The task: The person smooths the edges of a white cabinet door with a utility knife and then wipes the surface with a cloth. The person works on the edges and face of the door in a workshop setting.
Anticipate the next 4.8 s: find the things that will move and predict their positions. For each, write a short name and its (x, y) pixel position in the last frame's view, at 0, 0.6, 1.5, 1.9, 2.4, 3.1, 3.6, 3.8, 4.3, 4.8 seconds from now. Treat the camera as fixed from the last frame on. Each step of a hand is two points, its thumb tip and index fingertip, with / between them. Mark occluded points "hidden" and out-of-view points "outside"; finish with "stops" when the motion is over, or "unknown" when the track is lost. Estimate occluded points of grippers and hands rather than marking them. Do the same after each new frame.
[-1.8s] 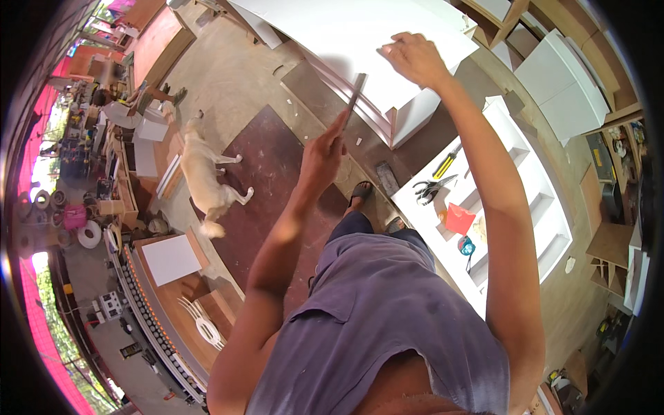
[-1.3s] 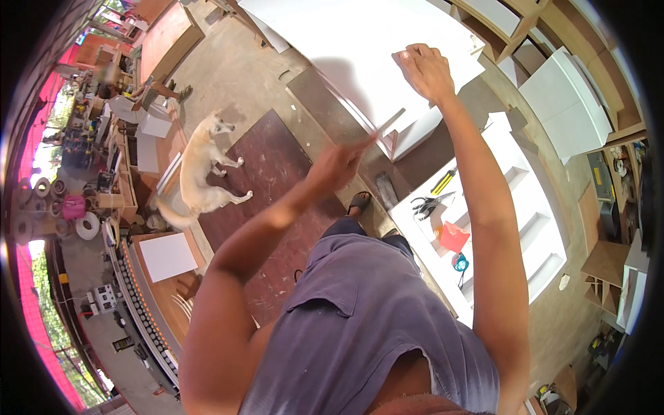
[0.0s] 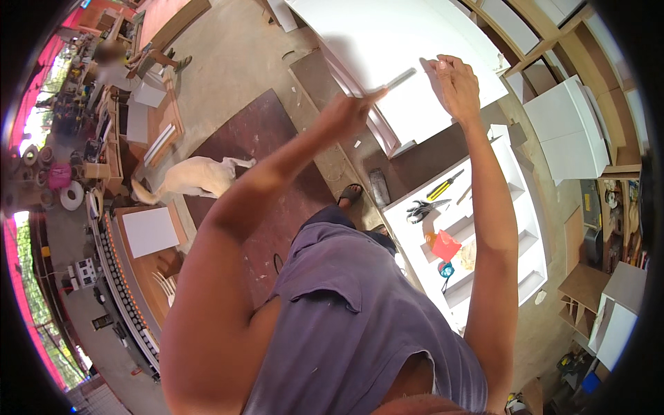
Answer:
flat metal file: (390, 85) (381, 88) (388, 92) (378, 85) (361, 63) (335, 32) (401, 105) (419, 130) (447, 176) (445, 205)
yellow and black utility knife: (443, 187) (443, 187) (443, 187) (443, 187) (443, 187) (443, 187) (443, 187) (443, 187) (443, 187) (457, 194)
left hand: (364, 108)/(379, 94) (353, 106)/(370, 89) (363, 117)/(383, 98) (355, 106)/(364, 93) (337, 85)/(342, 79) (319, 49)/(330, 36) (289, 126)/(293, 120) (350, 195)/(351, 194) (443, 197)/(444, 189) (448, 199)/(458, 182)
right hand: (440, 63)/(436, 63) (442, 65)/(437, 64) (440, 62)/(437, 62) (440, 66)/(440, 63) (441, 69)/(438, 67) (434, 76)/(440, 69) (285, 180)/(285, 147) (347, 210)/(352, 192) (366, 316)/(355, 314) (420, 287)/(411, 278)

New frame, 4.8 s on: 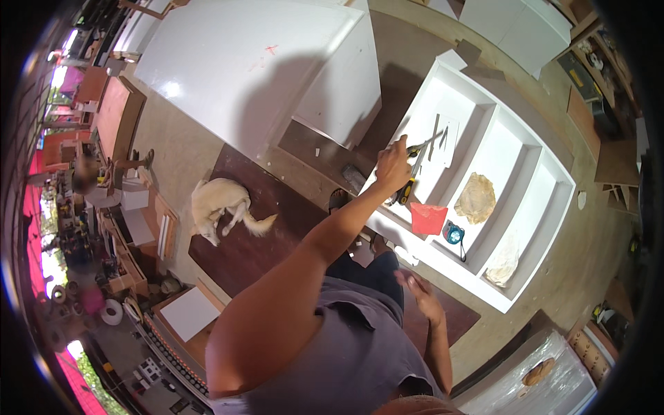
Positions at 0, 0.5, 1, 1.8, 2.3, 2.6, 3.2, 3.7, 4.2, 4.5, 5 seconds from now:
yellow and black utility knife: (411, 151) (266, 247) (237, 215) (173, 169) (139, 116) (136, 78) (151, 136) (223, 220) (164, 149) (142, 117) (135, 109)
left hand: (404, 163)/(404, 139) (246, 233)/(250, 226) (202, 184)/(193, 171) (183, 110)/(182, 97) (142, 77)/(143, 71) (133, 77)/(135, 74) (163, 99)/(166, 83) (253, 165)/(248, 145) (177, 99)/(176, 89) (145, 78)/(146, 74) (137, 75)/(138, 70)
right hand: (408, 278)/(400, 270) (225, 156)/(217, 127) (253, 167)/(231, 124) (242, 43)/(246, 28) (255, 45)/(261, 29) (256, 42)/(264, 29) (239, 47)/(240, 26) (239, 43)/(249, 27) (250, 44)/(255, 29) (257, 43)/(263, 27) (251, 46)/(262, 26)

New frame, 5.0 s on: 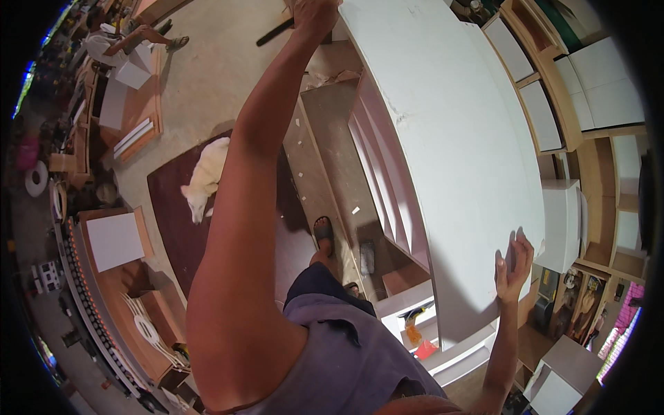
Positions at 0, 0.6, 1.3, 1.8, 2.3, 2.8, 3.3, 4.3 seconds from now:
yellow and black utility knife: (278, 31) (378, 314) (370, 286) (289, 38) (316, 97) (396, 338) (390, 335) (310, 54)
left hand: (337, 1)/outside (431, 319)/(450, 311) (433, 263)/(444, 253) outside (370, 59)/(379, 48) (438, 346)/(450, 349) (442, 325)/(453, 323) (337, 4)/outside
right hand: (501, 258)/(513, 242) (508, 247)/(515, 229) (505, 255)/(514, 237) (499, 263)/(514, 245) (498, 261)/(516, 240) (500, 246)/(515, 224) (504, 248)/(515, 232) (496, 272)/(516, 244)

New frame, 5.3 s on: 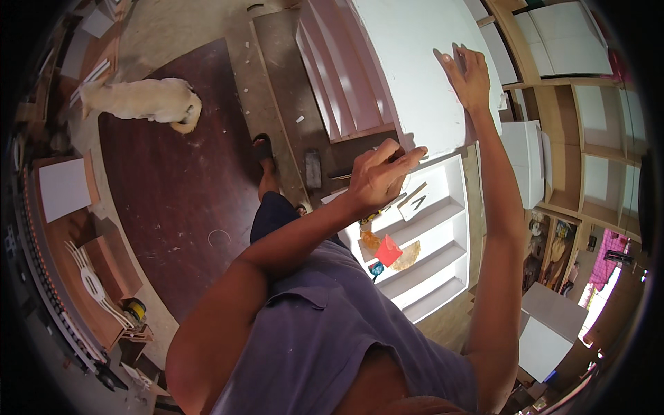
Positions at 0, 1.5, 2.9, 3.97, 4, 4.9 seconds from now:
yellow and black utility knife: (343, 178) outside (324, 117) (337, 176) (336, 172) outside
left hand: (405, 168)/(422, 154) outside (395, 122)/(411, 115) (400, 143)/(412, 127) (401, 141)/(415, 125) outside
right hand: (442, 59)/(461, 48) (449, 92)/(465, 79) (439, 57)/(459, 46) (418, 12)/(430, 8) (422, 12)/(432, 9) (413, 29)/(434, 22)

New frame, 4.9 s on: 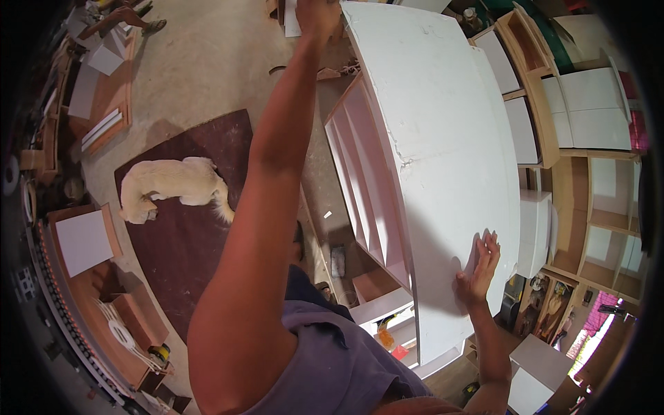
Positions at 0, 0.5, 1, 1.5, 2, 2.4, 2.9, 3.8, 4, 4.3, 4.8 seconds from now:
yellow and black utility knife: (339, 225) (309, 108) (376, 344) (367, 327) (387, 296) (393, 309) stops
stained beige cloth: (412, 341) (412, 341) (412, 341) (412, 341) (412, 341) (408, 333) (449, 365) (419, 272) (423, 322) (423, 286) (424, 329)
left hand: outside (361, 68)/(374, 54) (417, 353)/(424, 355) (378, 324)/(376, 323) (411, 293)/(410, 291) (389, 312)/(388, 309) (390, 367)/(393, 357) (429, 302)/(440, 269) (408, 332)/(431, 332) (404, 296)/(423, 302) (409, 330)/(426, 332)
right hand: (458, 272)/(480, 239) (458, 267)/(481, 238) (449, 262)/(471, 237) (374, 402)/(378, 395) (360, 380)/(355, 377) (402, 335)/(402, 332) (443, 377)/(445, 369) (461, 316)/(467, 308) (469, 304)/(484, 291) (469, 301)/(482, 284) (473, 305)/(486, 289)

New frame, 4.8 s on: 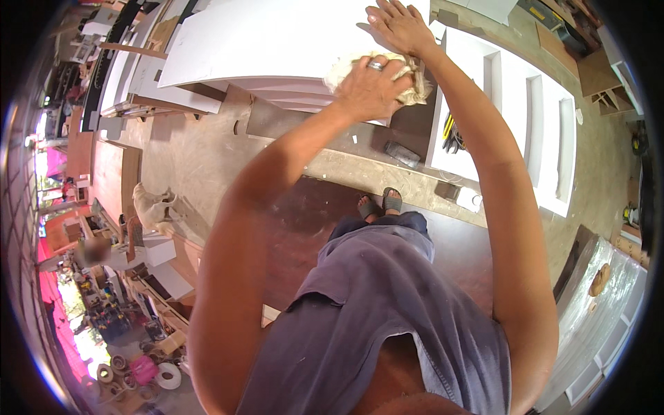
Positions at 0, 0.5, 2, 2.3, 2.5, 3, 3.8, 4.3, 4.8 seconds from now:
stained beige cloth: (379, 79) (350, 78) (199, 75) (202, 73) (189, 81) (190, 78) (189, 77) (191, 77) (194, 74)
left hand: (381, 97)/(394, 79) (354, 92)/(369, 77) (186, 75)/(172, 83) (192, 72)/(177, 79) (178, 78)/(166, 86) stops
right hand: (370, 21)/(372, 6) (364, 28)/(368, 12) (308, 23)/outside (315, 23)/outside (307, 24)/outside (310, 22)/outside stops

